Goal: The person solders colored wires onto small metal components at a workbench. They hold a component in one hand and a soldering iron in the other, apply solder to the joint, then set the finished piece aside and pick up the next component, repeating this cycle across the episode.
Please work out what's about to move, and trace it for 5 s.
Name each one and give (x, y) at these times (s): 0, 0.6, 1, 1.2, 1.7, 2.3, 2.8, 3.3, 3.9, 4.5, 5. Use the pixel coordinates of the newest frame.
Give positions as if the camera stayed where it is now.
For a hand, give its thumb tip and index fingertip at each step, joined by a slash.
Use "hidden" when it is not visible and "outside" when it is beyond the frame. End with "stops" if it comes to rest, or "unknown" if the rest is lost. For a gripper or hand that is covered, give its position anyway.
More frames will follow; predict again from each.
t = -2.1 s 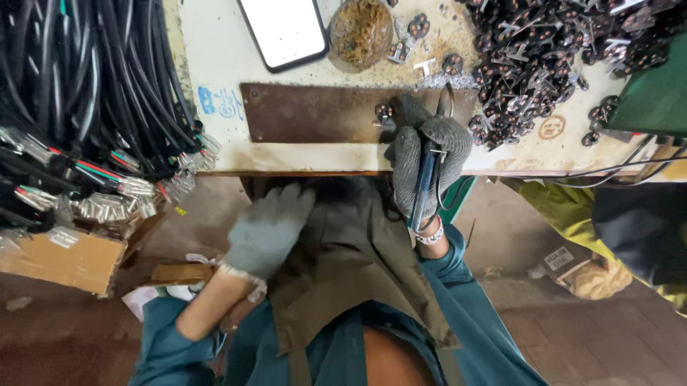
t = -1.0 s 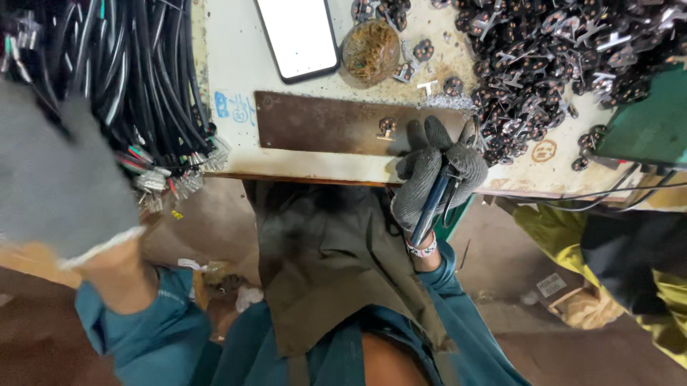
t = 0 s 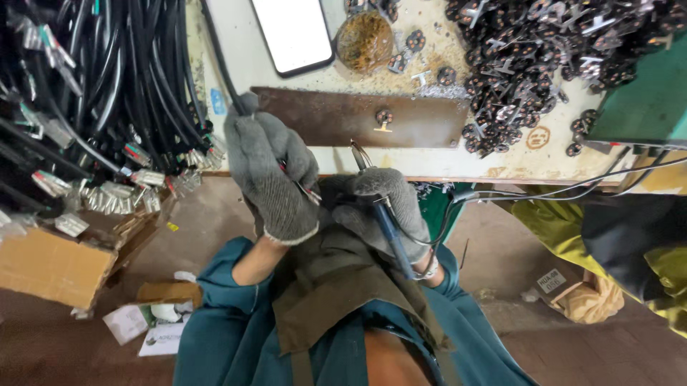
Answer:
blue-handled soldering iron: (381, 210) (380, 207) (428, 191) (430, 197) (417, 190) (410, 190) (418, 197) (411, 198) (418, 186) (429, 169) (409, 158)
black cable with colored wires: (230, 86) (253, 99) (313, 163) (335, 186) (324, 174) (325, 173) (332, 173) (339, 186) (341, 185) (313, 111) (313, 136)
left hand: (252, 119)/(260, 61) (260, 138)/(259, 111) (305, 178)/(314, 152) (315, 220)/(324, 183) (335, 177)/(335, 171) (336, 177)/(335, 165) (334, 172)/(342, 173) (345, 187)/(352, 187) (356, 186)/(354, 183) (338, 101)/(335, 94) (333, 129)/(329, 128)
right hand: (337, 216)/(356, 196) (340, 193)/(350, 182) (394, 171)/(393, 161) (393, 165)/(390, 156) (382, 167)/(398, 157) (363, 189)/(375, 169) (369, 180)/(384, 171) (363, 181)/(372, 172) (372, 174)/(376, 171) (390, 139)/(423, 137) (373, 140)/(406, 130)

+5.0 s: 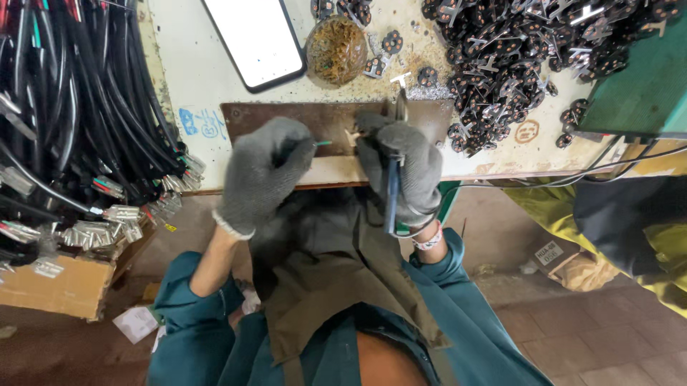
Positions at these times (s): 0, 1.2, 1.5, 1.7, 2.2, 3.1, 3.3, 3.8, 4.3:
blue-handled soldering iron: (395, 163) (388, 195) (391, 193) (391, 192) (390, 193) (418, 182) (416, 176) (371, 215) (399, 177)
black cable with colored wires: (292, 150) (319, 159) stops
round black component with metal tab: (360, 131) (344, 133) (345, 132) (344, 131) (346, 136) (340, 143) (344, 142) (343, 139) (337, 130)
left hand: (312, 141)/(308, 139) (343, 150)/(336, 138) (344, 151)/(338, 137) (343, 153)/(338, 134) (343, 151)/(339, 137) (334, 149)/(328, 152) (342, 151)/(332, 147) (344, 144)/(330, 143) (340, 157)/(325, 143)
right hand: (357, 146)/(389, 136) (367, 173)/(369, 166) (370, 171)/(373, 164) (371, 170)/(375, 163) (368, 174)/(372, 173) (406, 171)/(412, 161) (387, 150)/(397, 139) (345, 176)/(353, 169) (364, 166)/(384, 144)

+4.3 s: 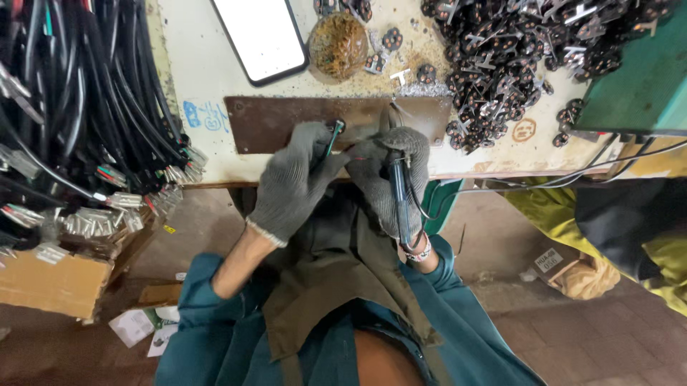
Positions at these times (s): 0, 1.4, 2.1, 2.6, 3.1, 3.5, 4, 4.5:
blue-handled soldering iron: (398, 175) (400, 170) (404, 176) (390, 173) (388, 172) (391, 170) (393, 197) (388, 200)
black cable with colored wires: (323, 158) (325, 163) (303, 145) (331, 156) (334, 149) (333, 150) (333, 155) (333, 156)
round black component with metal tab: (338, 127) (345, 136) (313, 106) (349, 138) stops
left hand: (340, 153)/(325, 139) (341, 159)/(335, 151) (319, 136)/(309, 136) (334, 155)/(334, 145) (340, 151)/(339, 140) (341, 147)/(343, 137) (344, 145)/(341, 140) (344, 151)/(341, 145)
right hand: (364, 164)/(384, 142) (353, 162)/(389, 138) (369, 154)/(394, 145) (353, 155)/(378, 140) (348, 161)/(373, 142) (353, 161)/(377, 138) (382, 182)/(380, 171) (366, 186)/(371, 175)

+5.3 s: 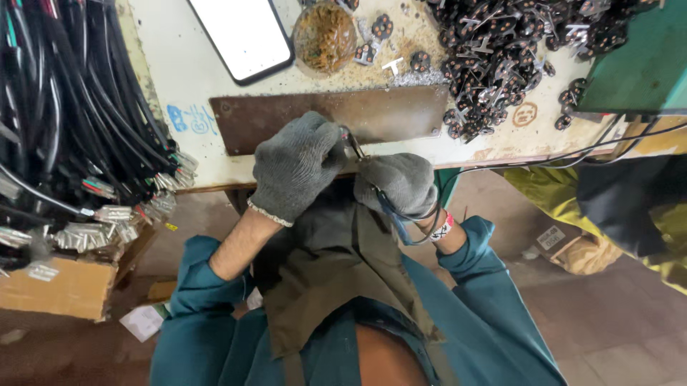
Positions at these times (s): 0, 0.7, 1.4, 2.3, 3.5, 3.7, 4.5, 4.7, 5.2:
blue-handled soldering iron: (380, 195) (379, 195) (423, 181) (360, 168) (400, 163) (417, 155) (407, 152) (419, 174) (379, 186)
black cable with colored wires: (326, 152) (327, 153) (326, 152) (308, 147) (293, 173) (331, 110) hidden hidden hidden
round black component with metal tab: (343, 132) (344, 130) (340, 133) (322, 132) (332, 156) (389, 101) hidden hidden hidden
black cable with colored wires: hidden hidden hidden hidden hidden hidden hidden (131, 212) (314, 174)
left hand: (340, 147)/(332, 142) (340, 147)/(335, 139) (332, 146)/(329, 140) (314, 138)/(307, 143) (304, 176)/(297, 159) (292, 152)/(286, 130) (133, 177)/(113, 147) (244, 187)/(236, 163) (324, 182)/(318, 174)
right hand: (362, 174)/(366, 170) (358, 182)/(361, 167) (391, 169)/(404, 157) (357, 154)/(344, 129) (363, 134)/(390, 132) (394, 129)/(411, 125) (388, 127)/(405, 125) (380, 152)/(393, 144) (350, 164)/(359, 157)

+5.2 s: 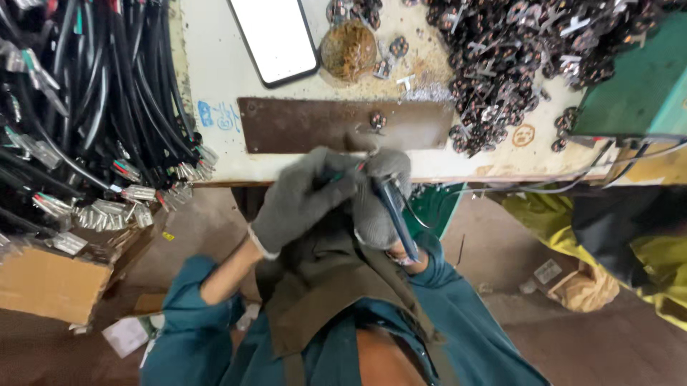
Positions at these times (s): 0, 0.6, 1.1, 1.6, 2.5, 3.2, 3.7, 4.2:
blue-handled soldering iron: (386, 195) (401, 184) (404, 188) (416, 194) (414, 184) (405, 169) (401, 168) (400, 198)
black cable with colored wires: (325, 180) (324, 180) (325, 183) (325, 192) (323, 189) (286, 127) (302, 152) (289, 176)
round black component with metal tab: (377, 121) (377, 121) (377, 121) (377, 121) (377, 121) (377, 121) (375, 128) (356, 137)
left hand: (334, 189)/(328, 182) (337, 181)/(334, 172) (338, 185)/(335, 174) (346, 187)/(342, 176) (347, 190)/(348, 178) (332, 89)/(323, 88) (334, 135)/(327, 132) (345, 152)/(345, 139)
right hand: (360, 173)/(370, 167) (353, 183)/(389, 157) (353, 187)/(365, 165) (353, 187)/(354, 172) (356, 182)/(369, 162) (373, 142)/(408, 138) (369, 142)/(396, 137) (374, 191)/(396, 167)

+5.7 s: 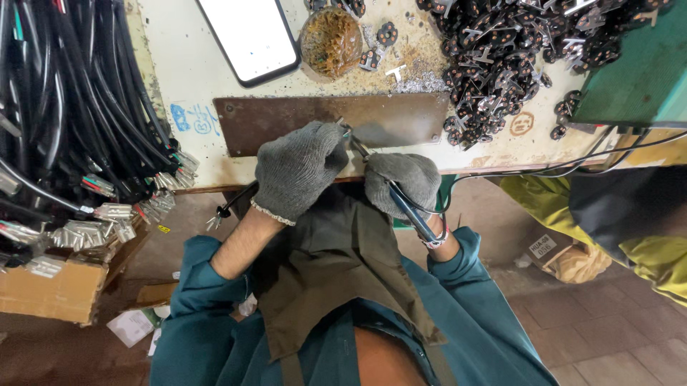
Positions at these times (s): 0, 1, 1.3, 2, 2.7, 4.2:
blue-handled soldering iron: (393, 190) (384, 190) (434, 167) (414, 174) (381, 181) (402, 168)
black cable with colored wires: (275, 174) (273, 174) (273, 174) (271, 175) (297, 165) (311, 168)
left hand: (341, 151)/(337, 137) (340, 149)/(337, 134) (339, 143)/(339, 132) (341, 159)/(335, 145) (326, 144)/(321, 142) (340, 160)/(338, 154)
right hand: (371, 175)/(373, 163) (360, 170)/(363, 164) (414, 158)/(408, 139) (388, 150)/(391, 138) (346, 169)/(366, 155) (354, 163)/(389, 137)

